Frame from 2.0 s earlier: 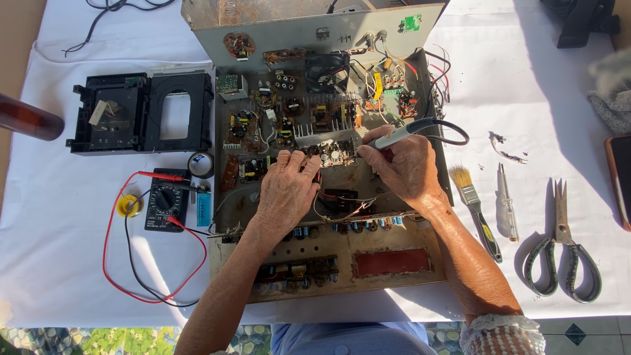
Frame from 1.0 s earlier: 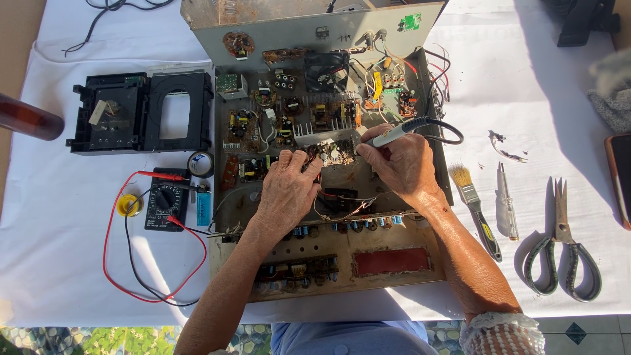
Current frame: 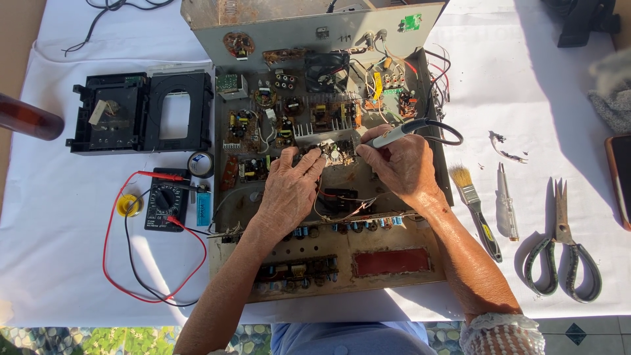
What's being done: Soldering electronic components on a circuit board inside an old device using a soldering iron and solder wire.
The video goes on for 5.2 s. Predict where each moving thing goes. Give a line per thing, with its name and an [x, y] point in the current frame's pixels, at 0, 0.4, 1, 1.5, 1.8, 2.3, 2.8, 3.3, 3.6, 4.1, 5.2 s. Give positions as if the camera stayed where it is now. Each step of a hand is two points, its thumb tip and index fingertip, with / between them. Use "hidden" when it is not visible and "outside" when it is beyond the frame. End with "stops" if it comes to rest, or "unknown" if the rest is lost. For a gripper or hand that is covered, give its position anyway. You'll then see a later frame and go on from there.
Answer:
left hand: [319, 180]/[323, 161] [319, 181]/[324, 161] [317, 182]/[324, 163] [321, 185]/[322, 167] [320, 186]/[322, 168] [322, 184]/[322, 171] [322, 186]/[323, 174] [321, 186]/[325, 177] stops

